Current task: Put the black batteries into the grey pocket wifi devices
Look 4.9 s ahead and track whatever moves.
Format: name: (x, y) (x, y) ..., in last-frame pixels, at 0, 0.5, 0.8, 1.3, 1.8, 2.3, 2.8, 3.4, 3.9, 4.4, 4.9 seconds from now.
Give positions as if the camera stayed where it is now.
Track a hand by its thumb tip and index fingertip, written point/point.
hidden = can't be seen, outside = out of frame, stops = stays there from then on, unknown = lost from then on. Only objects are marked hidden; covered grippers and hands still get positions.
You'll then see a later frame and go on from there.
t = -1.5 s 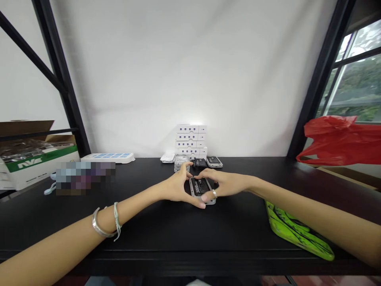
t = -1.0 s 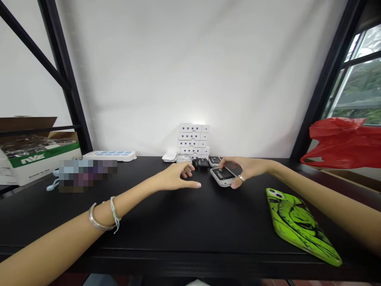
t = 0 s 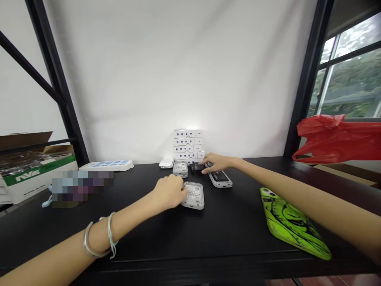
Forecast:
grey pocket wifi device: (193, 195) (196, 197) (197, 195) (196, 195) (214, 159) (211, 161) hidden hidden (212, 159) stops
grey pocket wifi device: (180, 167) (180, 167) (180, 167) (180, 167) (180, 167) (180, 165) (194, 193) (196, 196) (199, 194) (198, 193) (221, 174)
black battery: (198, 165) (197, 167) (194, 184) (196, 190) (214, 158) (211, 159) hidden hidden (212, 158) stops
black battery: hidden hidden hidden hidden (196, 167) (196, 167) (196, 167) (197, 166) (195, 188) (196, 190) (220, 171)
left hand: (185, 186)/(179, 195) (197, 216)/(193, 176) (201, 213)/(190, 172) (200, 210)/(190, 169) (183, 169)/(179, 174) (178, 164)/(171, 170) (185, 187)/(179, 197) (199, 210)/(190, 181) (200, 205)/(187, 177) (202, 203)/(188, 178) (187, 182)/(179, 167)
right hand: (203, 174)/(199, 166) (201, 179)/(195, 162) (201, 198)/(191, 176) (207, 212)/(190, 181) (218, 165)/(213, 155) (215, 168)/(209, 158) (197, 174)/(193, 166) (198, 176)/(192, 159) (199, 200)/(187, 179) (207, 214)/(187, 182) (230, 184)/(213, 166)

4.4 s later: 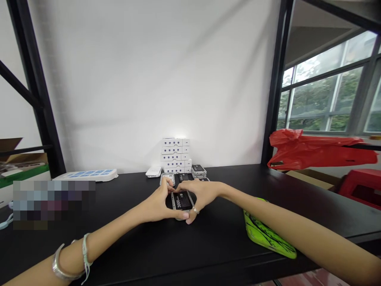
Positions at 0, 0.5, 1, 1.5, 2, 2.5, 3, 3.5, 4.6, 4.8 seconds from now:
grey pocket wifi device: (183, 203) (206, 183) (206, 185) (205, 185) (205, 185) (205, 185) (205, 185) (205, 185) (181, 207) (182, 208)
grey pocket wifi device: (167, 180) (167, 180) (169, 182) (177, 206) (177, 206) (176, 202) (197, 167) (194, 168) stops
black battery: (183, 200) (207, 180) (206, 182) (206, 181) (206, 181) (206, 181) (206, 181) (206, 181) (181, 204) (180, 200)
black battery: hidden (185, 178) (185, 178) (185, 179) (177, 191) (175, 198) (197, 165) (194, 166) stops
left hand: (188, 213)/(175, 188) (174, 193)/(166, 176) (170, 191)/(168, 171) (173, 231)/(176, 187) (176, 226)/(173, 183) (178, 221)/(171, 180) (180, 222)/(174, 181) (180, 225)/(174, 183) (183, 227)/(176, 183) (184, 225)/(175, 184)
right hand: (193, 224)/(174, 193) (215, 193)/(200, 175) (197, 185)/(191, 172) (187, 188)/(184, 177) (183, 201)/(175, 181) (187, 221)/(171, 193) (203, 172)/(200, 164) (197, 175)/(202, 167) (172, 208)/(181, 197) (174, 205)/(181, 189)

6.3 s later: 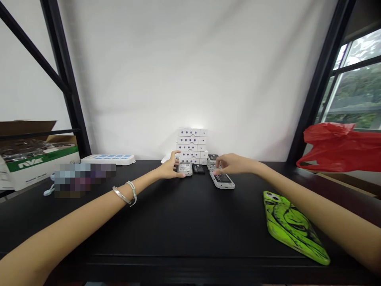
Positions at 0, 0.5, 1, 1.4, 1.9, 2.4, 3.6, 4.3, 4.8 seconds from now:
grey pocket wifi device: (222, 180) (221, 179) (219, 188) (200, 198) (201, 197) (198, 193) (186, 167) (186, 167) hidden
grey pocket wifi device: (213, 157) (213, 157) (213, 157) (213, 157) hidden hidden (215, 158) (205, 191) (206, 193)
black battery: (222, 178) (221, 176) (219, 184) (199, 194) (197, 184) (199, 169) (199, 166) hidden hidden
black battery: (213, 156) (213, 156) (213, 156) (213, 156) hidden hidden (214, 157) (204, 187) (203, 183)
left hand: (189, 177)/(182, 152) (200, 191)/(196, 163) (203, 202)/(197, 171) (209, 219)/(200, 172) (207, 212)/(193, 164) (203, 211)/(190, 165) (188, 181)/(188, 158) (204, 210)/(200, 177) (202, 207)/(195, 169)
right hand: (214, 173)/(218, 169) (226, 187)/(218, 171) (226, 201)/(215, 177) (209, 215)/(188, 184) (204, 189)/(191, 166) (201, 173)/(198, 169) (213, 165)/(212, 147) (209, 203)/(201, 181) (207, 198)/(200, 173)

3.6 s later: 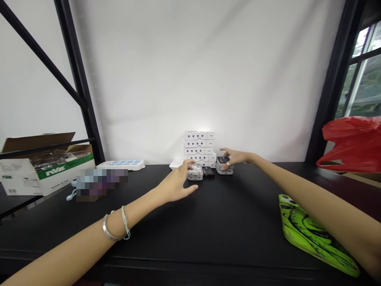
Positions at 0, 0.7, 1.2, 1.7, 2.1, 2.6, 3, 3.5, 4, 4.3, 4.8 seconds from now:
grey pocket wifi device: (224, 167) (224, 167) (224, 167) (224, 167) (224, 167) (226, 164) (229, 167) (216, 200) (218, 203) (215, 200) (210, 195)
grey pocket wifi device: (224, 161) (215, 196) (216, 198) (215, 196) (208, 191) (195, 167) (195, 166) (195, 166) (195, 166) (195, 166) hidden
black battery: hidden (223, 163) hidden hidden hidden (223, 163) (226, 164) (212, 194) (212, 190) (217, 169) (208, 168)
black battery: (223, 160) (214, 192) (212, 187) (209, 169) (208, 169) (208, 169) (208, 169) hidden hidden hidden hidden
left hand: (197, 186)/(196, 163) (216, 215)/(209, 181) (213, 213)/(203, 174) (212, 212)/(201, 173) (208, 204)/(197, 173) (195, 173)/(190, 158) (207, 199)/(202, 173) (214, 219)/(203, 177) (213, 219)/(202, 177) (212, 217)/(200, 178) (213, 212)/(202, 168)
right hand: (222, 169)/(220, 150) (220, 209)/(211, 185) (218, 203)/(209, 177) (208, 168)/(209, 169) (211, 163)/(212, 162) (220, 171)/(218, 154) (225, 178)/(221, 159) (216, 216)/(207, 188) (214, 212)/(208, 182) (216, 168)/(221, 158) (208, 168)/(215, 164)

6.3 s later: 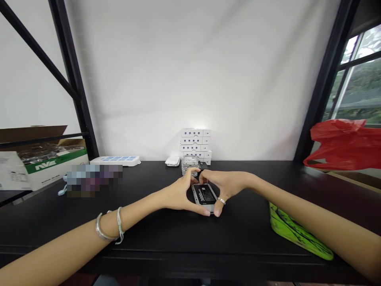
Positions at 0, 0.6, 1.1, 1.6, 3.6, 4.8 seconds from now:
grey pocket wifi device: (205, 196) (206, 199) (204, 194) (202, 189) (189, 157) (192, 158)
black battery: (204, 193) (205, 190) (211, 165) (203, 164) stops
left hand: (208, 217)/(204, 171) (210, 215)/(201, 168) (206, 210)/(193, 164) (206, 205)/(196, 160) (175, 173)/(173, 168) (186, 159)/(181, 169)
right hand: (219, 217)/(202, 187) (220, 216)/(195, 179) (212, 164)/(216, 158) (214, 160)/(222, 159) (239, 169)/(239, 169) (238, 165)/(239, 166)

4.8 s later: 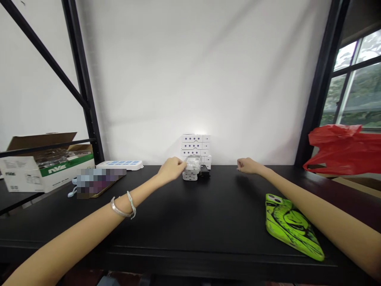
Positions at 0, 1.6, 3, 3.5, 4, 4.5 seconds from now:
grey pocket wifi device: hidden hidden (191, 164) (192, 166) (207, 201) (207, 198)
grey pocket wifi device: (192, 162) (208, 198) (218, 170) stops
black battery: hidden hidden (204, 169) (204, 169) (205, 167) (203, 190)
black battery: (204, 168) hidden (217, 167) stops
left hand: (186, 164)/(181, 173) (211, 212)/(200, 178) (194, 174)/(191, 161) (196, 173)/(192, 160) (215, 224)/(205, 179) (218, 216)/(197, 173)

